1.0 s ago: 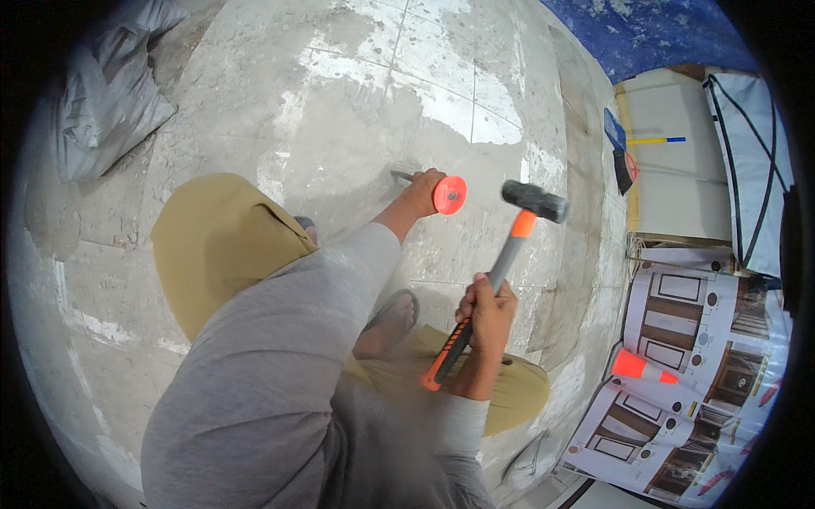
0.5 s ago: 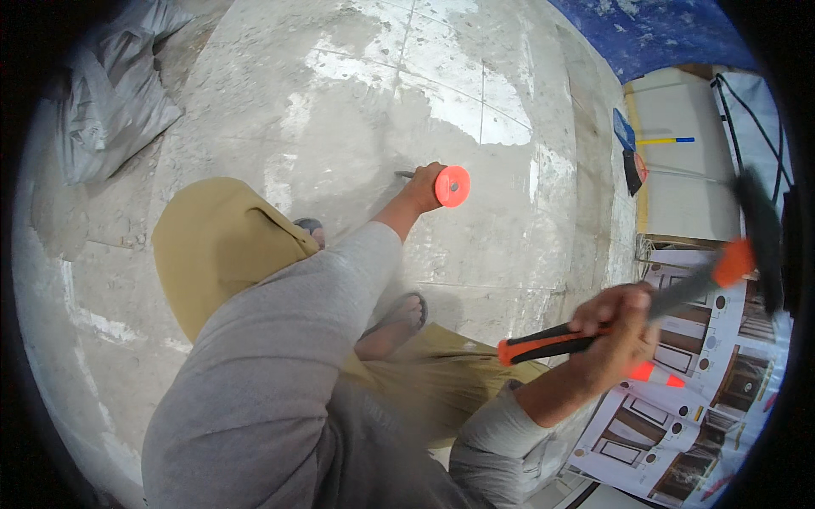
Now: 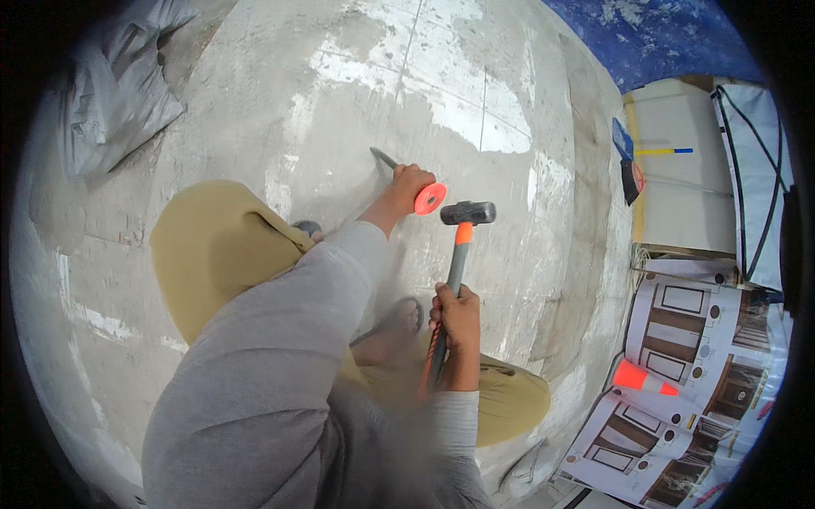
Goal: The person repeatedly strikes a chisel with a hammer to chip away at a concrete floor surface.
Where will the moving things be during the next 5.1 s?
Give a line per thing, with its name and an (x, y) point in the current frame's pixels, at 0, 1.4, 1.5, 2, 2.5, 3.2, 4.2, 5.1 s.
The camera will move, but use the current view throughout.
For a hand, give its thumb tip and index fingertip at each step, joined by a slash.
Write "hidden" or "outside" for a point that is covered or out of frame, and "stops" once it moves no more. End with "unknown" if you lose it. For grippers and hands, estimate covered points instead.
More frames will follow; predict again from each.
sledge hammer with orange and grey handle: (456, 274) (460, 280) (472, 283) (542, 284) (592, 298) (624, 315) (520, 294) (498, 289)
steel chisel with orange hand guard: (422, 192) (429, 208) (439, 210) (453, 207) (453, 204) (450, 204) (456, 206) (467, 210)
left hand: (434, 200)/(435, 193) (440, 216)/(440, 206) (450, 216)/(450, 208) (462, 216)/(462, 206) (461, 209)/(458, 201) (456, 208)/(454, 202) (459, 209)/(460, 204) (470, 213)/(468, 209)
right hand: (443, 284)/(444, 293) (445, 289)/(446, 299) (458, 291)/(457, 302) (526, 293)/(516, 306) (553, 287)/(543, 295) (597, 309)/(586, 315) (507, 297)/(502, 311) (486, 289)/(482, 300)

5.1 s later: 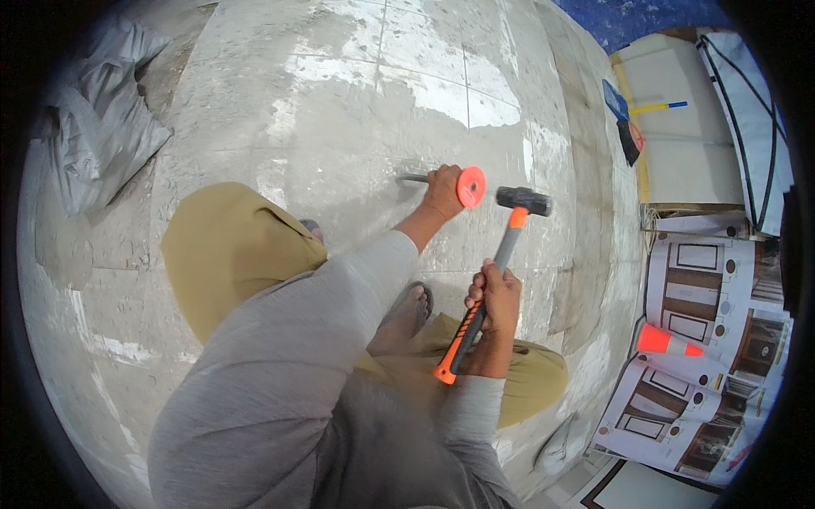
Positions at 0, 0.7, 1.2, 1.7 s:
sledge hammer with orange and grey handle: (500, 260) (627, 265) (481, 273) (391, 273)
steel chisel with orange hand guard: (462, 186) (442, 177) (420, 140) (360, 121)
left hand: (466, 188)/(462, 184) (451, 182)/(449, 173) (432, 145)/(426, 134) (382, 119)/(372, 111)
right hand: (488, 261)/(486, 273) (579, 254)/(571, 263) (466, 273)/(465, 282) (383, 282)/(386, 284)

